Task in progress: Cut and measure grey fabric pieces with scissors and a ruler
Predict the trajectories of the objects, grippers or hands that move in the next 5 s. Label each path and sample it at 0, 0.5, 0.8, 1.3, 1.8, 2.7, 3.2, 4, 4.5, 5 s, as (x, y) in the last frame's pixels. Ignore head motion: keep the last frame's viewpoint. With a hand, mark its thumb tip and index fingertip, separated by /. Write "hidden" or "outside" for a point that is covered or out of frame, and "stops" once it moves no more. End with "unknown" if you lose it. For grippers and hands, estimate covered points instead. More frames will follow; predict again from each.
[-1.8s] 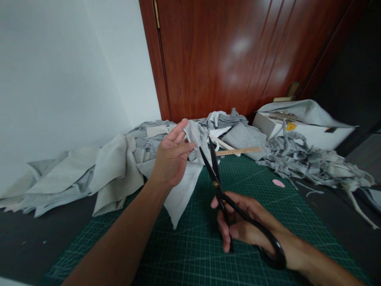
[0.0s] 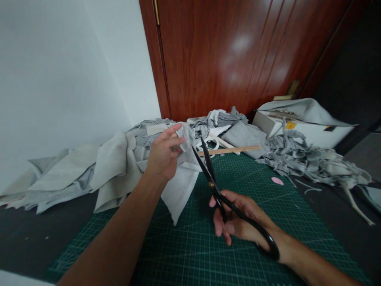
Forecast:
black tailor's scissors: (216, 192) (215, 192) (218, 189) (216, 190) (220, 188) (223, 183) stops
small grey fabric piece: (188, 141) (195, 138) (195, 135) (187, 133) (196, 134) (208, 141) stops
left hand: (186, 139)/(182, 126) (189, 136)/(186, 123) (197, 139)/(188, 126) (190, 140)/(179, 122) (205, 147)/(193, 120) (220, 157)/(206, 126) (218, 157)/(203, 125) (221, 157)/(205, 125) stops
right hand: (221, 231)/(210, 208) (222, 233)/(210, 209) (221, 228)/(213, 205) (220, 227)/(213, 206) (216, 222)/(213, 201) (217, 214)/(217, 198) (218, 212)/(218, 197) (218, 212)/(218, 197) (218, 211)/(219, 198) (218, 211)/(221, 200)

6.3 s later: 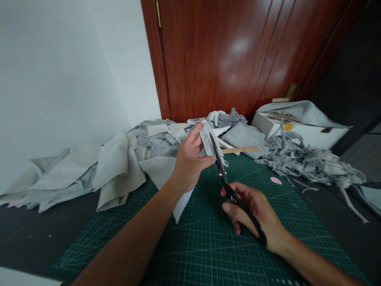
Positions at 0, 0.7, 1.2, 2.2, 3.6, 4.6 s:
small grey fabric piece: (210, 141) (211, 142) (211, 142) (211, 142) (217, 146) (219, 148)
left hand: (225, 158)/(205, 123) (223, 161)/(206, 123) (224, 161)/(205, 123) (225, 161)/(204, 123) (228, 167)/(211, 125) (226, 161)/(213, 129)
right hand: (216, 211)/(221, 200) (216, 204)/(222, 198) (216, 201)/(222, 198) (214, 204)/(223, 197) (216, 202)/(225, 196) (216, 203)/(223, 197)

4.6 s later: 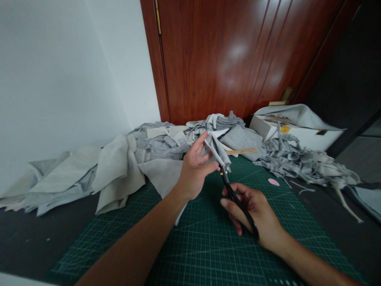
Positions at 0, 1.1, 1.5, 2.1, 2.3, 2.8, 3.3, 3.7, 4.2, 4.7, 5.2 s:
black tailor's scissors: (226, 182) (218, 193) (219, 192) (221, 187) (221, 187) (221, 188) (220, 188) (221, 188) (224, 185) (224, 185) (213, 199)
small grey fabric piece: (217, 150) (204, 162) (204, 162) (208, 158) (210, 160) (209, 159) (209, 159) (211, 158) (213, 165) (213, 166) (204, 171)
left hand: (224, 163)/(212, 132) (195, 148)/(191, 149) (199, 146)/(194, 149) (207, 150)/(203, 147) (211, 155)/(206, 147) (209, 151)/(204, 145) (209, 149)/(205, 146) (212, 154)/(205, 140) (218, 160)/(209, 156) (211, 153)/(211, 161) (196, 140)/(200, 159)
right hand: (215, 204)/(222, 198) (210, 215)/(218, 209) (209, 214)/(217, 208) (211, 209)/(219, 203) (213, 207)/(220, 202) (212, 208)/(218, 203) (212, 209)/(218, 203) (210, 212)/(217, 203) (215, 204)/(220, 200) (214, 205)/(219, 200) (210, 230)/(214, 218)

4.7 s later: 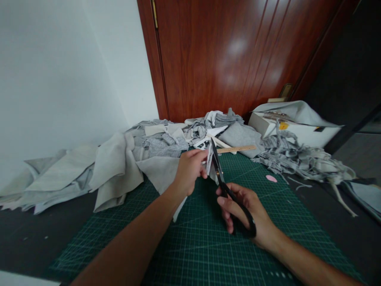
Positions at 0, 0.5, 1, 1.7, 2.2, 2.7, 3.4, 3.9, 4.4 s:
black tailor's scissors: (221, 182) (211, 195) (210, 197) (210, 196) (214, 191) (216, 189) stops
small grey fabric piece: (211, 163) (202, 168) (200, 169) (200, 166) (204, 162) (205, 162) (204, 163) (205, 160) (208, 152)
left hand: (208, 151)/(209, 158) (193, 137)/(198, 156) (197, 152)/(191, 150) (194, 150)/(195, 139) (197, 142)/(197, 138) (199, 152)/(198, 139) (199, 157)/(198, 141) (204, 154)/(199, 141) (207, 159)/(198, 131)
right hand: (211, 201)/(217, 197) (207, 226)/(212, 214) (207, 232)/(211, 218) (206, 227)/(211, 216) (207, 218)/(212, 208) (208, 209)/(213, 204) (208, 209)/(213, 204) stops

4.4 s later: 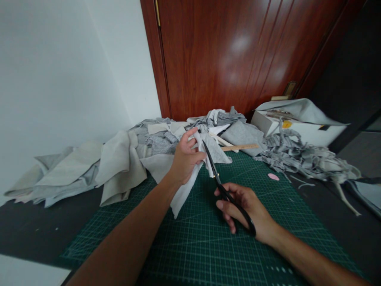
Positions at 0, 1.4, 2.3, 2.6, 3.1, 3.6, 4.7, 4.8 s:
small grey fabric piece: (210, 149) (211, 148) (212, 149) (211, 149) (211, 156) (210, 161) stops
left hand: (209, 156)/(200, 129) (211, 158)/(199, 125) (213, 159)/(201, 126) (212, 159)/(202, 125) (206, 159)/(208, 135) (209, 146)/(207, 143) (200, 146)/(200, 148) (199, 146)/(199, 148)
right hand: (210, 203)/(215, 198) (215, 201)/(215, 199) (217, 199)/(215, 198) (217, 199)/(215, 198) (217, 199)/(214, 198) (215, 200)/(213, 200) (211, 202)/(214, 202) (211, 202)/(214, 202)

